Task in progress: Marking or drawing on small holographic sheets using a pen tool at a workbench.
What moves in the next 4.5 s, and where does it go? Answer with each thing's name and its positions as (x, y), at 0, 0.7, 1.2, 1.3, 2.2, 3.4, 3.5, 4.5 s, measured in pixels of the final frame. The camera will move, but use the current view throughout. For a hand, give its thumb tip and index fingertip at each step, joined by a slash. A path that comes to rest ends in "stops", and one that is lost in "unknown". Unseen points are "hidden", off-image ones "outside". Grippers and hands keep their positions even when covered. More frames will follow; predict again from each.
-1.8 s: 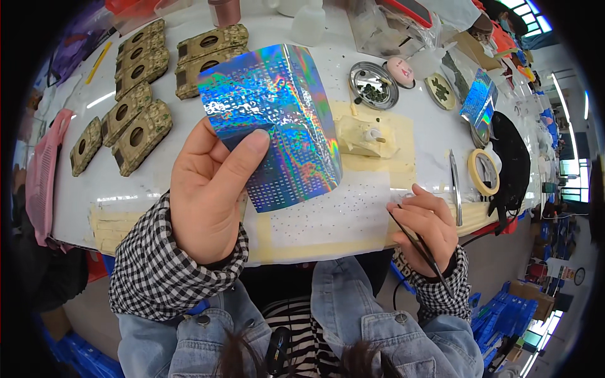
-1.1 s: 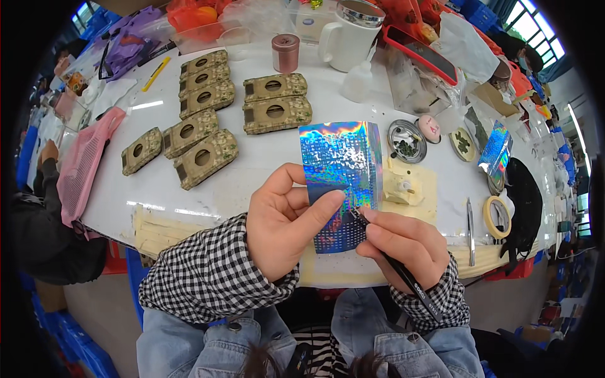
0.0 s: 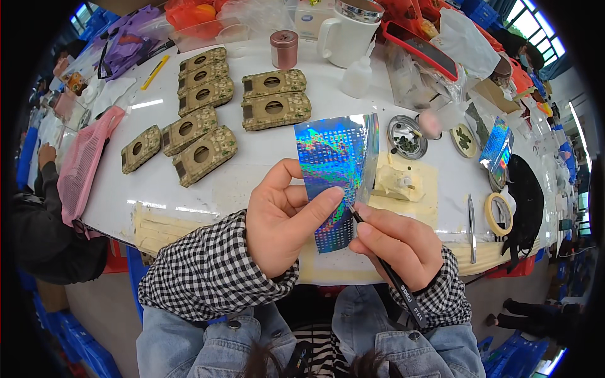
black tweezers: (387, 266) (383, 269) (385, 270) (388, 271) (428, 282) (392, 263) (392, 264) (382, 271)
left hand: (332, 192)/(325, 170) (332, 195)/(325, 170) (331, 194)/(325, 169) (331, 194)/(325, 169) (315, 177)/(315, 157) (327, 187)/(328, 170) stops
right hand: (352, 245)/(362, 225) (352, 246)/(362, 227) (352, 246)/(363, 227) (353, 247)/(363, 228) (405, 263)/(413, 256) (353, 243)/(364, 224) (353, 243)/(364, 223) (350, 248)/(361, 228)

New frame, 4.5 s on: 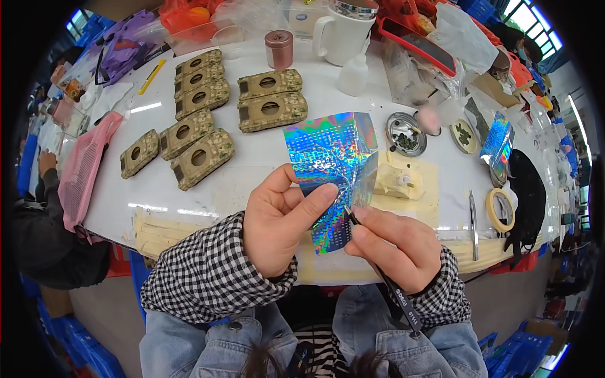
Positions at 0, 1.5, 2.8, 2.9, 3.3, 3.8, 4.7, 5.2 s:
black tweezers: (382, 271) (429, 274) (433, 276) (433, 274) (432, 270) stops
left hand: (326, 188)/(326, 168) (312, 182)/(315, 157) (306, 180)/(312, 155) stops
right hand: (349, 248)/(359, 229) (406, 259)/(415, 248) (409, 262)/(417, 249) (408, 260)/(417, 247) (407, 257)/(416, 244) stops

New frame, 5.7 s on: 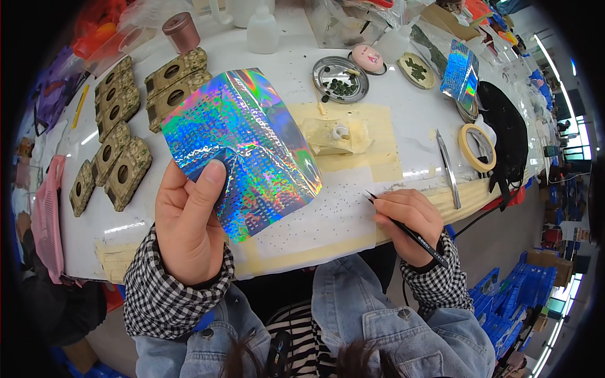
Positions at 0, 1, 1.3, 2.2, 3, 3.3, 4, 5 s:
holographic sheet: hidden (247, 143) (254, 143) (240, 147) (240, 153) (248, 154) (248, 154) (242, 149)
black tweezers: (407, 230) (419, 247) (353, 262) (350, 242) (339, 252) (328, 256) (328, 255) (406, 246)
right hand: (375, 218)/(379, 203) (373, 238)/(388, 212) (298, 242)/(295, 220) (294, 228)/(284, 202) (290, 231)/(280, 209) (290, 234)/(277, 217) (291, 235)/(277, 215) (374, 230)/(375, 214)

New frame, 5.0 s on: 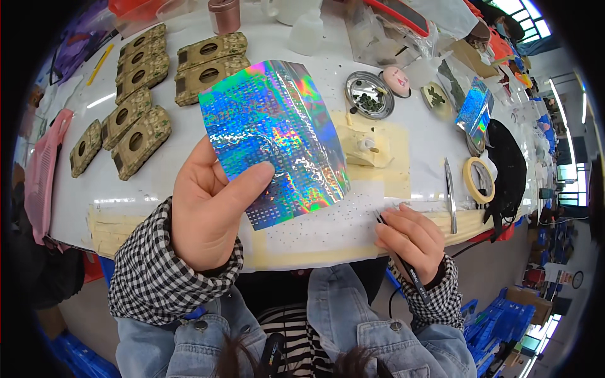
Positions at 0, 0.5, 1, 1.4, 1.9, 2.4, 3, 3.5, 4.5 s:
black tweezers: (405, 260) (398, 261) (416, 252) (378, 249) (370, 243) (368, 240) (349, 258) (354, 258) (387, 271)
left hand: (263, 168)/(259, 124) (260, 168)/(257, 123) (267, 172)/(261, 125) (277, 181)/(270, 129) (277, 181)/(270, 131) (279, 181)/(267, 131) (277, 178)/(271, 129) (277, 179)/(272, 130) (264, 167)/(255, 122)
right hand: (376, 241)/(381, 226) (375, 240)/(380, 227) (382, 241)/(389, 220) (323, 240)/(323, 207) (318, 228)/(316, 204) (318, 226)/(313, 201) (310, 231)/(308, 208) (311, 233)/(307, 210) (362, 251)/(365, 232)

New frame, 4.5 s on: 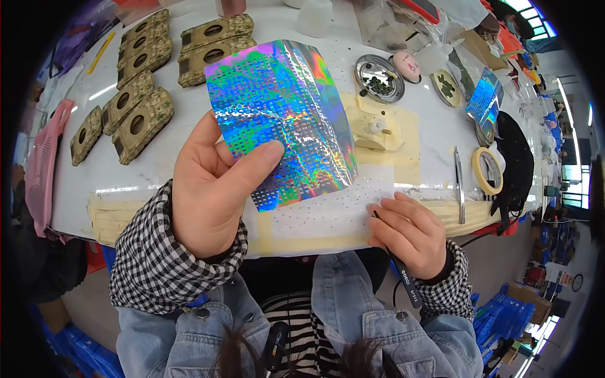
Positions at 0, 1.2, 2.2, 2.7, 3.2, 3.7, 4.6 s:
black tweezers: (397, 260) (378, 239) (360, 250) (357, 249) (357, 249) (371, 252) (402, 259)
left hand: (273, 146)/(264, 100) (285, 156)/(277, 109) (284, 155)/(275, 111) unknown
right hand: (371, 238)/(375, 219) (326, 229)/(325, 196) (315, 225)/(312, 201) (314, 225)/(311, 201) (314, 225)/(311, 201) (325, 234)/(324, 208) (378, 240)/(384, 220)

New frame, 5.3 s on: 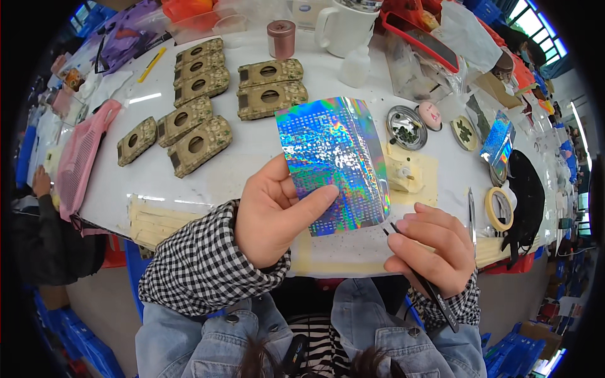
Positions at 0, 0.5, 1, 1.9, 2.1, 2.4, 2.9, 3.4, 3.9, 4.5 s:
black tweezers: (423, 279) (412, 267) (401, 254) (382, 268) (383, 269) (387, 266) (395, 265) (395, 262) (405, 258) (384, 267)
left hand: (330, 193)/(331, 155) (335, 199)/(329, 152) (335, 200)/(328, 157) (334, 197)/(328, 158) (334, 198)/(328, 159) stops

